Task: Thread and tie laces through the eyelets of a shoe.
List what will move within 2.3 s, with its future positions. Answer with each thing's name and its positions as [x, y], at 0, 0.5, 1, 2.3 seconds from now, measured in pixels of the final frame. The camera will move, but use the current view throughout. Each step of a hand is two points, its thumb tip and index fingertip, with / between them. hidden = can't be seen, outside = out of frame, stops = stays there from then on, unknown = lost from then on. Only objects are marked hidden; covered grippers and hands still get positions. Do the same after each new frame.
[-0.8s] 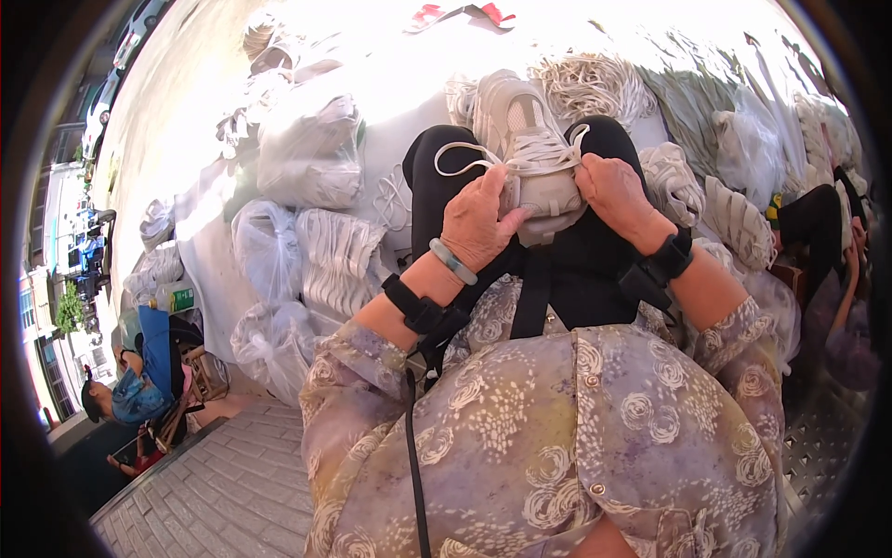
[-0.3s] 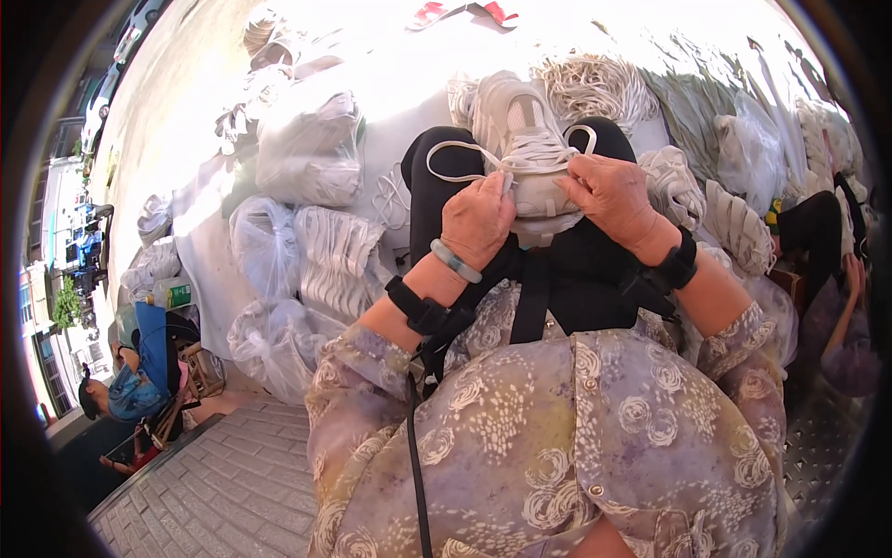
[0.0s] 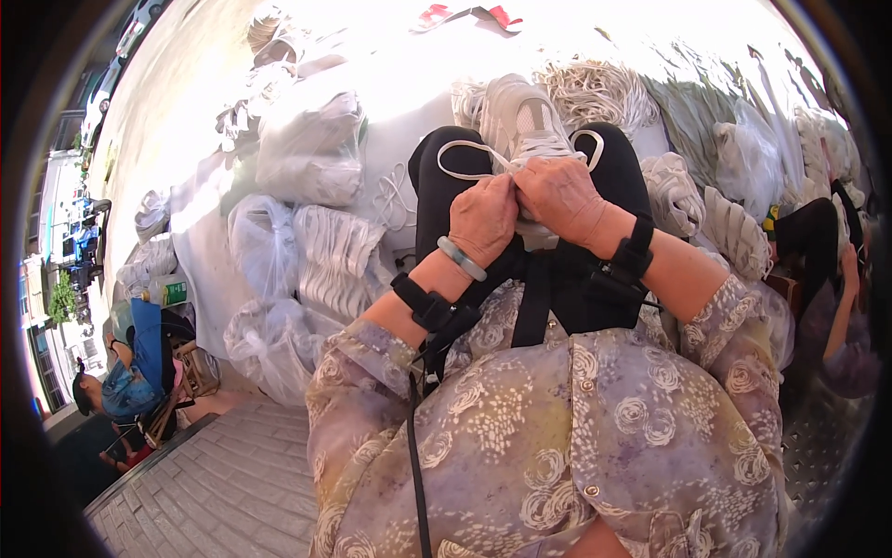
white shoelace: [530, 153] [545, 168] [555, 176] [570, 180]
left hand: [509, 192]/[511, 182] [510, 196]/[510, 170] [515, 206]/[497, 181] [541, 198]/[554, 182]
right hand: [524, 192]/[527, 188] [617, 206]/[620, 204] [637, 233]/[646, 230] [605, 194]/[607, 186]

